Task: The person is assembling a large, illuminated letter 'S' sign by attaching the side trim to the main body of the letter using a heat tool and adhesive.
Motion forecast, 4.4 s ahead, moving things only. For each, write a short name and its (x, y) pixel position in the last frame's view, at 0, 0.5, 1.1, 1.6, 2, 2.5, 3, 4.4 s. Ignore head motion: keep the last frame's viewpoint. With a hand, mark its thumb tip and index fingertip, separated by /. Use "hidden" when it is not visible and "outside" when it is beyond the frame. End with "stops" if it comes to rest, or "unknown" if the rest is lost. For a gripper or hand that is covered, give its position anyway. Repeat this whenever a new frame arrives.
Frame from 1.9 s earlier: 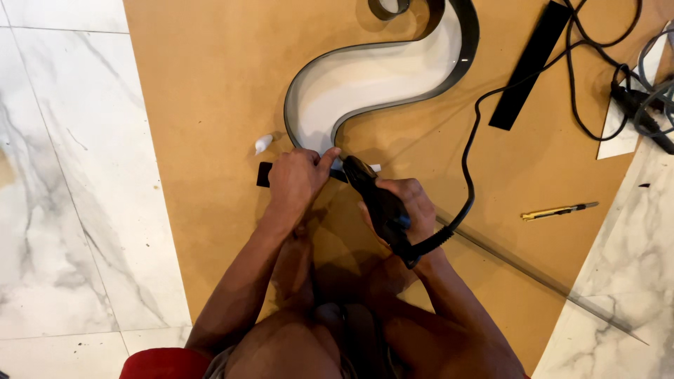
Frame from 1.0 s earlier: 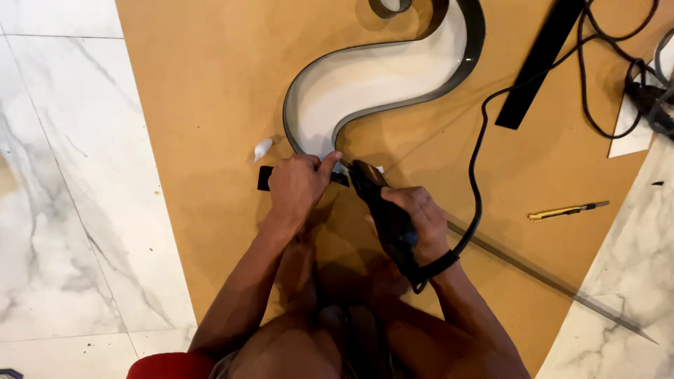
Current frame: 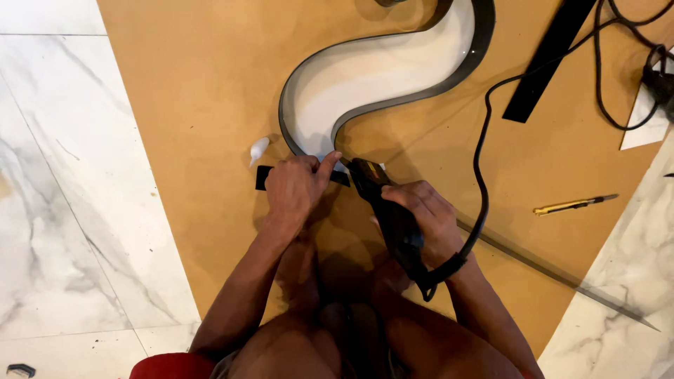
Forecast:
black corded heat tool: (395, 219) (394, 222) (387, 218) (393, 219) (395, 223) (399, 226) (403, 227) (408, 232)
white letter S sign with black trim: (380, 69) (380, 69) (387, 76) (392, 77) (396, 78) (400, 85) stops
left hand: (336, 153)/(315, 183) (329, 179)/(283, 159) (319, 160)/(285, 126) (318, 160)/(286, 122) (316, 156)/(286, 118) (316, 156)/(289, 117) (319, 156)/(289, 116) (333, 160)/(288, 117)
right hand: (387, 216)/(380, 190) (376, 220)/(384, 194) (369, 217)/(376, 190) (384, 225)/(384, 195) (389, 225)/(385, 194) (391, 229)/(390, 200) (395, 231)/(394, 203) (403, 242)/(397, 204)

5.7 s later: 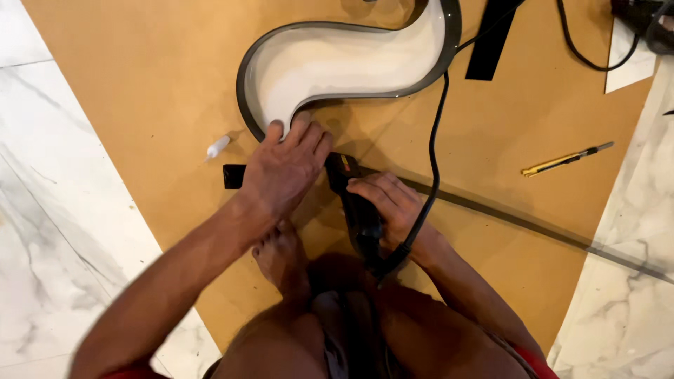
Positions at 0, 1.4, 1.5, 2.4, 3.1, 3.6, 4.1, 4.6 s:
left hand: (299, 164)/(321, 143) (293, 161)/(337, 130) (292, 162)/(336, 130) (297, 162)/(312, 136) (265, 178)/(301, 141) (269, 195)/(300, 155) (265, 186)/(294, 149) (265, 184)/(292, 147)
right hand: (356, 221)/(347, 184) (353, 222)/(343, 183) (358, 224)/(344, 183) (349, 200)/(340, 181) (346, 208)/(339, 182) (346, 211)/(339, 184) (347, 199)/(337, 181) (349, 203)/(339, 179)

